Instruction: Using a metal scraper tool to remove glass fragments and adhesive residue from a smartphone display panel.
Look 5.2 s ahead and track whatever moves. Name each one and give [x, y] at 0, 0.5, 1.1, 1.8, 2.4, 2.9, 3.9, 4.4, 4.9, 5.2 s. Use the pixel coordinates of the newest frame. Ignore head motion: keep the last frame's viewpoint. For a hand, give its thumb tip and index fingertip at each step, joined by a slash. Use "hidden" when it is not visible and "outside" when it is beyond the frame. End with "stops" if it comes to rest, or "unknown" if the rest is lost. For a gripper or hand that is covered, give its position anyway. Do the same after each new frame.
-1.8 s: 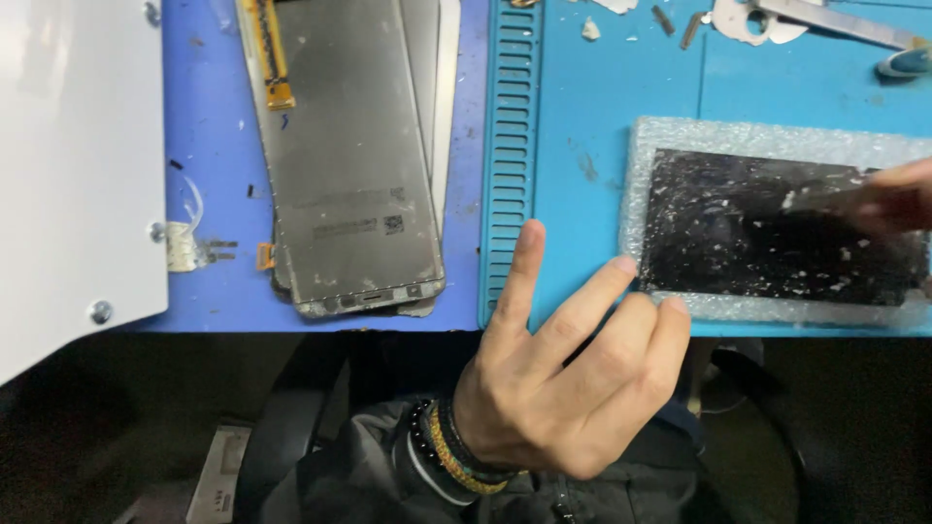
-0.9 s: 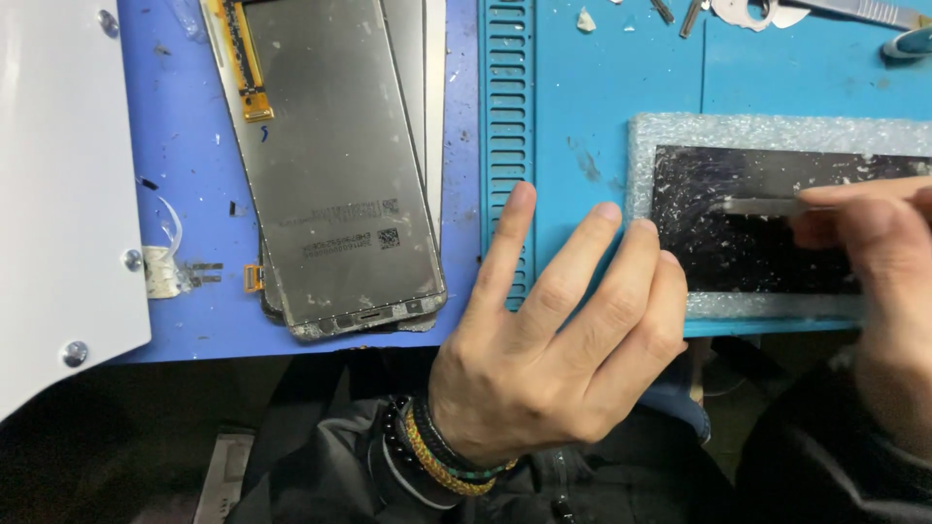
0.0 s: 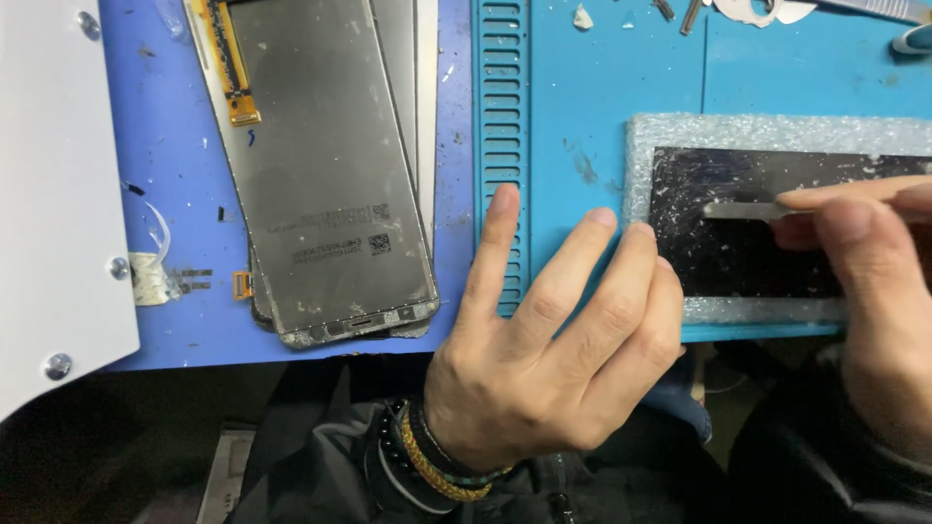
flat metal scraper tool: [779, 210] [787, 206] [826, 210] [794, 209] [826, 204] [792, 205] [763, 202] [803, 200] [825, 197] [796, 197]
left hand: [657, 264]/[663, 272] [657, 260]/[666, 268] [667, 267]/[664, 272] [665, 261]/[663, 268] [666, 261]/[662, 271] [658, 256]/[666, 272] [694, 300]/[674, 269] [687, 294]/[676, 274] [687, 287]/[677, 277] [687, 282]/[677, 278]
right hand: [875, 207]/[814, 216] [873, 210]/[816, 209] [907, 208]/[842, 210] [901, 201]/[833, 211] [897, 203]/[845, 203] [880, 209]/[826, 196] [824, 194]/[808, 199] [866, 202]/[821, 211] [890, 197]/[830, 204] [889, 192]/[838, 201]

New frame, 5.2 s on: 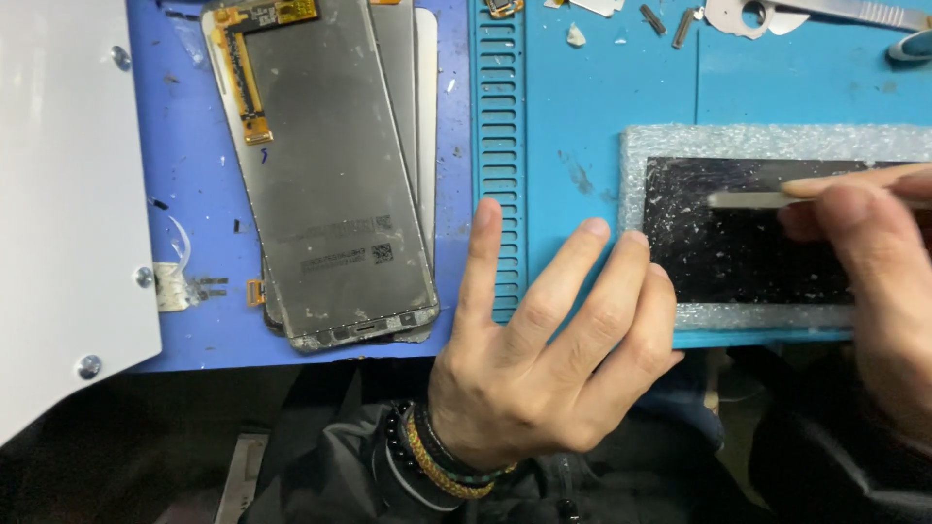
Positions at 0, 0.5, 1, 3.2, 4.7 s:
flat metal scraper tool: [781, 199] [770, 204] [769, 204] [813, 220] [785, 205]
left hand: [669, 283]/[658, 279] [660, 277]/[652, 276] [656, 272]/[648, 277] [677, 325]/[635, 262] [690, 342]/[638, 268]
right hand: [867, 193]/[822, 202] [854, 206]/[807, 209] [843, 196]/[809, 201] [884, 232]/[841, 214] [859, 203]/[829, 205]

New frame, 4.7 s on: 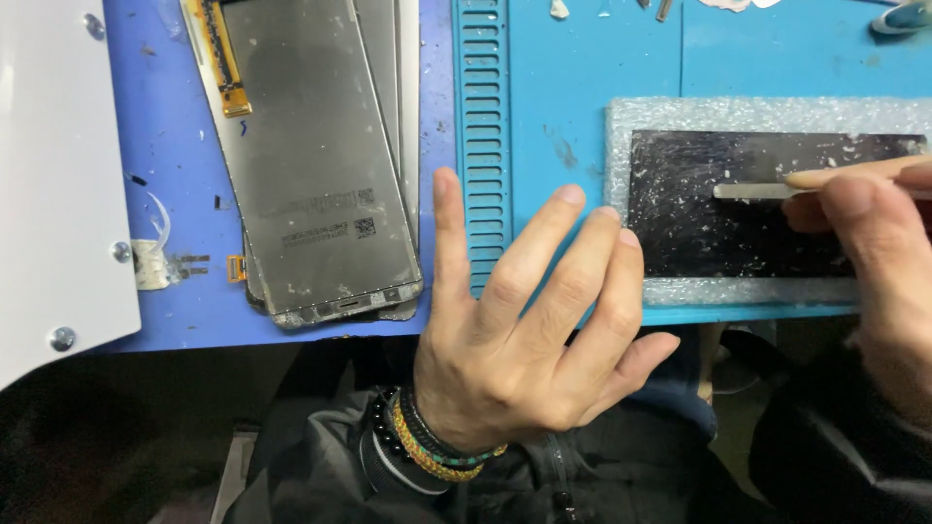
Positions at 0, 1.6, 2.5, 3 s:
flat metal scraper tool: [783, 191] [831, 203] [835, 211] [816, 208]
right hand: [859, 187]/[828, 190] [887, 215]/[861, 192] [891, 214]/[858, 211] [882, 196]/[845, 203]

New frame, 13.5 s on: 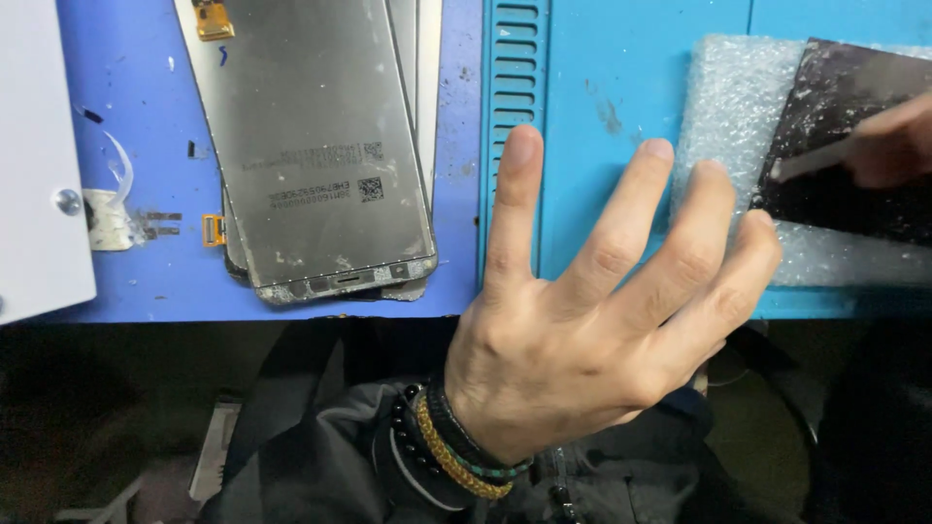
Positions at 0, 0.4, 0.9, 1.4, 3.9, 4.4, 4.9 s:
flat metal scraper tool: [830, 156] [813, 188] [821, 182] [795, 173] [825, 182] [804, 212] [870, 229]
left hand: [721, 213]/[751, 207] [732, 238]/[758, 218] [730, 240]/[760, 224] [730, 232]/[747, 282] [745, 244]/[735, 289] [753, 253]/[735, 298] [736, 253]/[741, 301]
right hand: [857, 125]/[891, 141] [846, 159]/[830, 181] [881, 170]/[846, 175] [850, 140]/[832, 161] [846, 184]/[804, 189] [876, 185]/[836, 200] outside/[906, 227]

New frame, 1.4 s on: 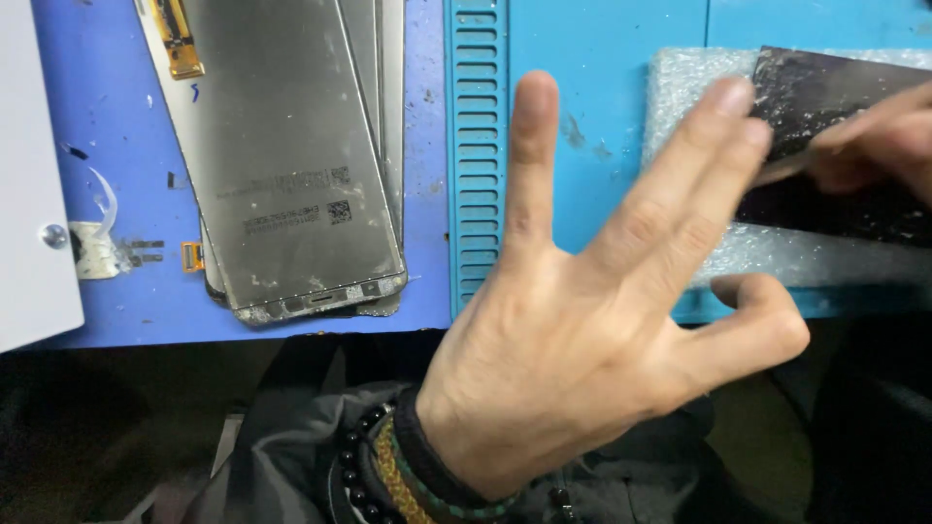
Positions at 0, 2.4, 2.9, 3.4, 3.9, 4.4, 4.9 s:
flat metal scraper tool: [794, 166] [825, 173] [805, 205] [867, 221] [854, 207] [839, 205] [821, 205]
black display panel with glass fragments: [840, 146] [853, 140] [853, 148] [864, 148] [854, 149] [850, 143] [847, 140]
left hand: [717, 230]/[731, 281] [732, 242]/[719, 288] [740, 251]/[720, 297] [722, 252]/[727, 300] [693, 241]/[724, 297] [695, 246]/[722, 299] [704, 244]/[718, 295]
right hand: [849, 131]/[832, 152] [846, 176]/[804, 181] [878, 176]/[837, 192] outside/[904, 219] outside/[886, 207] [930, 223]/[866, 205] [923, 217]/[848, 208]

